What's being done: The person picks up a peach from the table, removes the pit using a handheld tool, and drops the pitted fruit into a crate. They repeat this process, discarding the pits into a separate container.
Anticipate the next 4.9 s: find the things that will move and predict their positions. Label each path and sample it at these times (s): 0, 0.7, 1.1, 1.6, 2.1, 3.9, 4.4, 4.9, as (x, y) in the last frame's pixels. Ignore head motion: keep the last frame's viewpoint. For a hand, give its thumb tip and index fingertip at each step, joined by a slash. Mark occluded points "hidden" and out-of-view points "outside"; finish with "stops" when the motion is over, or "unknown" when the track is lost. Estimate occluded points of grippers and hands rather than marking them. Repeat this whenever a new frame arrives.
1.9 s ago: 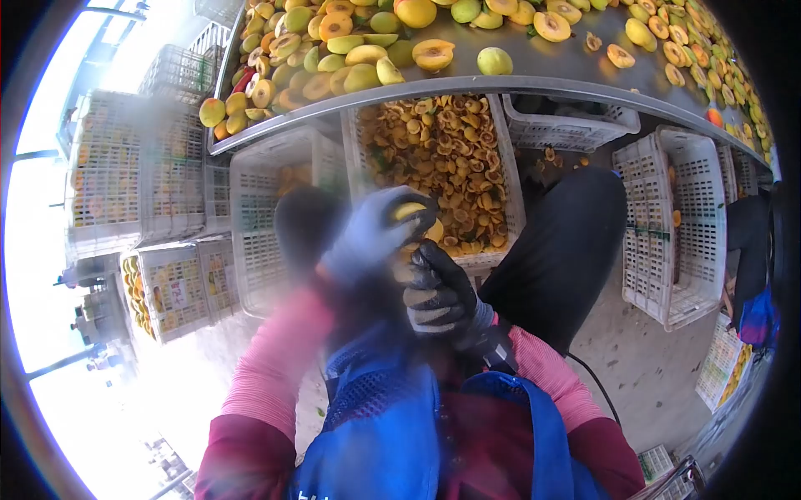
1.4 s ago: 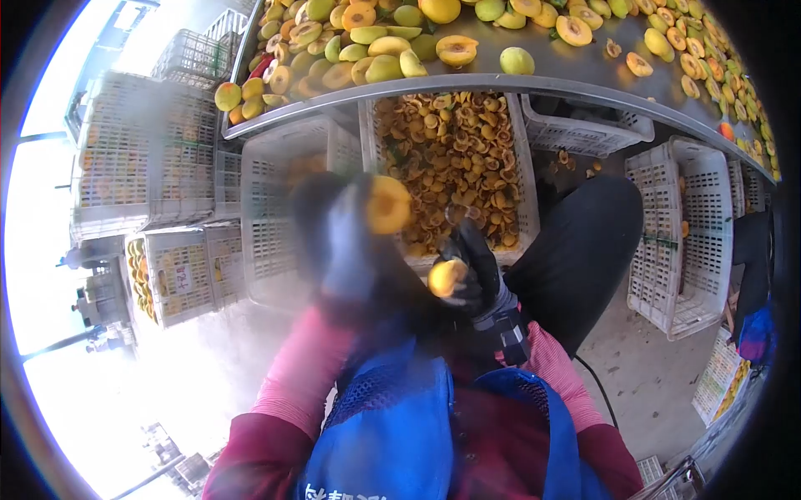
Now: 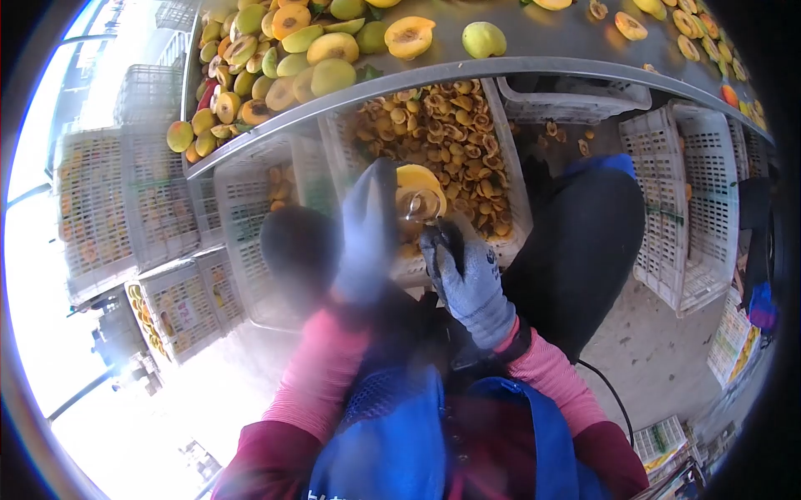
metal pitting tool: (423, 215) (429, 244) (437, 253) (412, 206) (460, 140) (429, 242) (434, 252) (421, 231)
yellow peach half: (418, 194) (427, 219) (365, 224) hidden hidden hidden hidden hidden
yellow-green peach half: (333, 76) (333, 76) (333, 76) (336, 71) (423, 170) (424, 209) (430, 221) hidden
left hand: (403, 185)/(397, 170) (424, 201)/(428, 188) (342, 217)/(351, 207) (358, 74)/(315, 66) (423, 198)/(412, 149) (427, 210)/(436, 188) (399, 200)/(429, 205) (249, 160)/(232, 149)
right hand: (441, 246)/(445, 219) (444, 254)/(421, 253) (454, 237)/(447, 289) (422, 218)/(405, 251) (465, 165)/(438, 172) (440, 254)/(420, 278) (450, 251)/(449, 295) (436, 235)/(430, 269)

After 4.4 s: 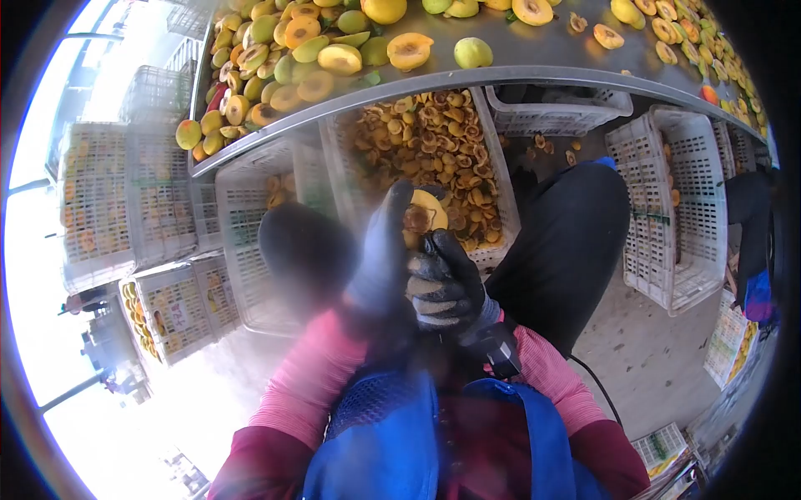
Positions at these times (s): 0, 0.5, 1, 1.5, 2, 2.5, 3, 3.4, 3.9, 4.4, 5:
metal pitting tool: (427, 232) (415, 220) (440, 179) (433, 192) (436, 208) (439, 203) (435, 208) (428, 185) (420, 189) (422, 219) (425, 226)
yellow peach half: (339, 59) (339, 59) (354, 74) (426, 165) (425, 179) (441, 190) (236, 199) hidden hidden hidden hidden
yellow peach half: hidden hidden hidden (287, 93) (287, 93) (287, 93) (287, 93) (332, 117) (412, 165) (417, 191) (421, 201)
left hand: (395, 192)/(422, 198) (260, 151)/(243, 142) (354, 71)/(339, 57) (402, 136)/(417, 134) (411, 169)/(404, 145) (431, 172)/(435, 158) (245, 194)/(226, 190) (332, 87)/(316, 68) (392, 141)/(401, 128) (399, 165)/(415, 164) (412, 188)/(413, 172)
right hand: (441, 233)/(441, 271) (429, 225)/(423, 254) (448, 195)/(432, 221) (421, 219)/(426, 188) (428, 230)/(430, 203) (445, 222)/(421, 241) (451, 211)/(439, 245) (433, 198)/(418, 224) (410, 212)/(419, 187) (414, 240)/(409, 225) (424, 247)/(414, 236)

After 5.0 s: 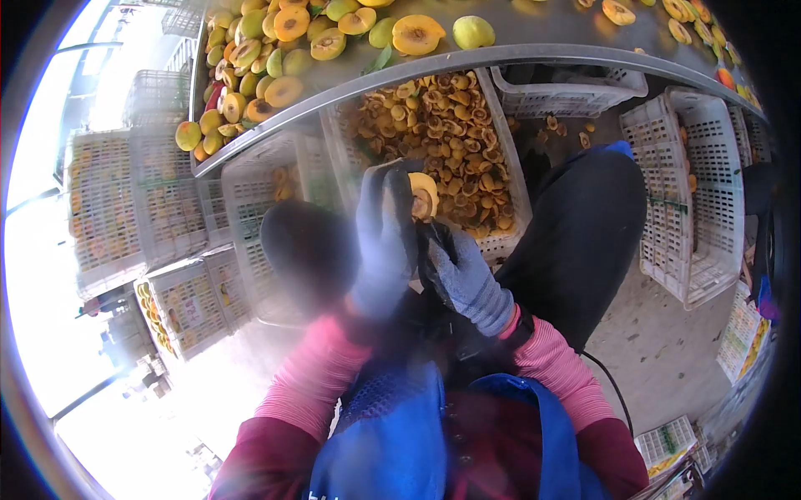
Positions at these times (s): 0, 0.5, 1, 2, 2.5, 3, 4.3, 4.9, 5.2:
metal pitting tool: (425, 222) (410, 222) (431, 228) (402, 191) (398, 219) (422, 214) (412, 208) (441, 231) (412, 205)
yellow peach half: (419, 196) (412, 210) (333, 220) hidden hidden hidden hidden hidden hidden
yellow peach half: (283, 91) (283, 91) (283, 91) (389, 160) (403, 194) (232, 186) hidden hidden hidden
yellow peach half: hidden hidden hidden hidden (274, 99) (274, 99) (398, 176) (420, 204) (349, 208)
left hand: (408, 183)/(409, 166) (413, 194)/(426, 183) (341, 207)/(324, 191) (370, 137)/(388, 139) (397, 175)/(407, 170) (246, 185)/(239, 181) (370, 166)/(385, 147) (409, 184)/(426, 179) (314, 181)/(356, 183)
right hand: (423, 245)/(414, 233) (423, 240)/(405, 261) (447, 220)/(440, 260) (399, 213)/(401, 193) (407, 235)/(398, 253) (436, 215)/(425, 249) (415, 235)/(418, 198) (459, 209)/(439, 259) (422, 233)/(416, 228)

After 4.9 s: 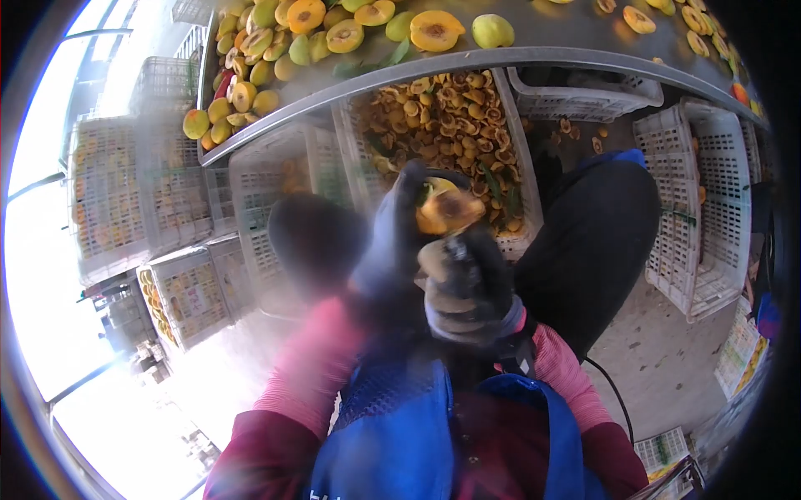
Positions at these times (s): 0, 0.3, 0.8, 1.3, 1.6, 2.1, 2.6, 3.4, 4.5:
metal pitting tool: (456, 235) (424, 205) (385, 228) (407, 194) (421, 205) (466, 162) (447, 189) (426, 222) (437, 214)
yellow peach half: (434, 206) (360, 206) (359, 219) (318, 227) (244, 217) hidden hidden hidden hidden
large orange peach half: (436, 31) (436, 31) (436, 31) (436, 31) (436, 31) (458, 31) (447, 159) (429, 200) (338, 206)
left hand: (424, 185)/(441, 179) (325, 177)/(368, 181) (359, 224)/(351, 193) (328, 221)/(312, 202) (245, 197)/(238, 191) (457, 26)/(444, 1) (422, 127)/(443, 125) (418, 181)/(420, 171) (333, 223)/(296, 173)
right hand: (475, 213)/(452, 264) (434, 234)/(427, 228) (404, 252)/(406, 222) (418, 225)/(428, 201) (434, 231)/(435, 209) (466, 179)/(457, 169) (447, 216)/(455, 187) (427, 255)/(421, 233) (463, 217)/(456, 258)

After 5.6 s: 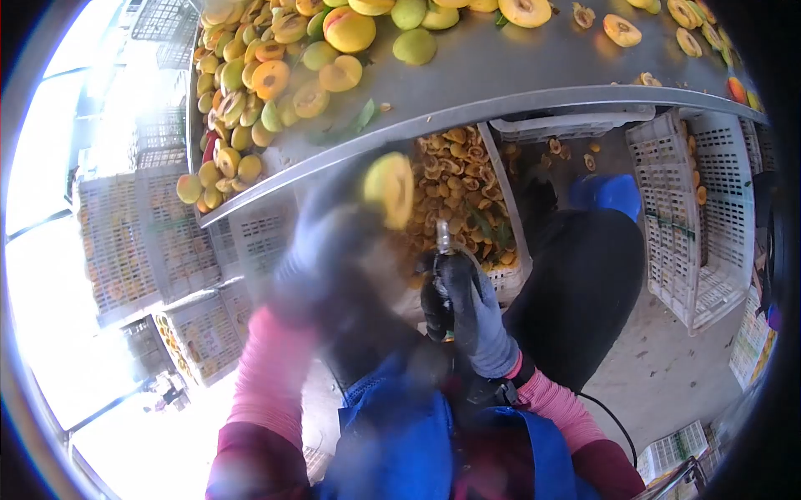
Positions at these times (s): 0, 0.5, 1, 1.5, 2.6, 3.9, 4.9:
metal pitting tool: (443, 240) (395, 296) (404, 290) (406, 299) (402, 331) (378, 283) (396, 307)
pale green peach half: (390, 190) (382, 270) (387, 278) (388, 289) (364, 300) hidden hidden
yellow peach half: (310, 99) (310, 99) (310, 99) (310, 99) (310, 99) (373, 261) (386, 290)
left hand: (378, 200)/(387, 141) (346, 265)/(373, 234) (363, 275)/(380, 247) (366, 287)/(383, 258) (354, 301)/(367, 286) (347, 250)/(361, 235) (377, 289)/(373, 271)
right hand: (443, 276)/(431, 257) (409, 323)/(411, 282) (404, 320)/(404, 291) (406, 326)/(415, 291) (413, 309)/(397, 356) (400, 296)/(394, 273) (395, 331)/(392, 303)

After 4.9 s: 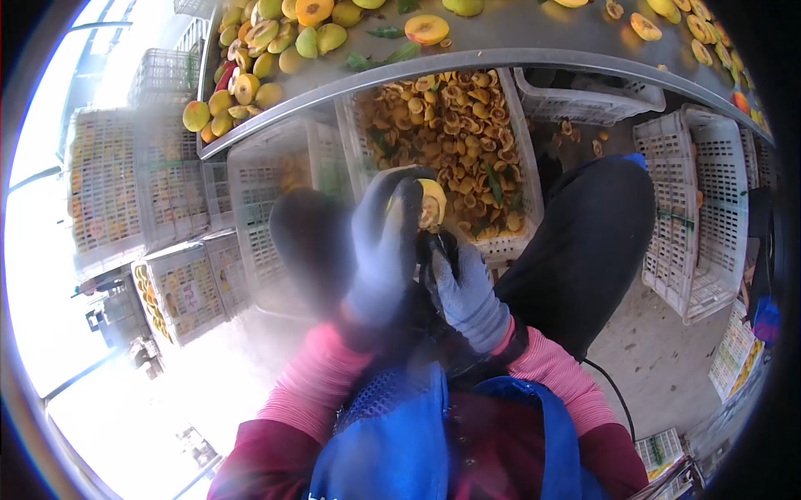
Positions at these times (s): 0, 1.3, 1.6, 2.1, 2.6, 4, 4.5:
metal pitting tool: (431, 227) (420, 224) (421, 203) (409, 177) (421, 214) (446, 171) (420, 193)
yellow-green peach half: (308, 41) (308, 41) (302, 37) (402, 152) (420, 185) hidden hidden
yellow-green peach half: (330, 37) (330, 37) (330, 37) (330, 37) (330, 37) (382, 63) (411, 181)
left hand: (423, 193)/(418, 176) (254, 189)/(236, 176) (319, 51)/(298, 27) (379, 124)/(399, 120) (414, 174)/(418, 159) (394, 50)/(396, 36) (398, 163)/(410, 142)
right hand: (428, 254)/(425, 224) (433, 229)/(421, 267) (436, 211)/(416, 246) (419, 193)/(409, 184) (418, 242)/(418, 219) (453, 184)/(424, 215) (428, 225)/(432, 197)

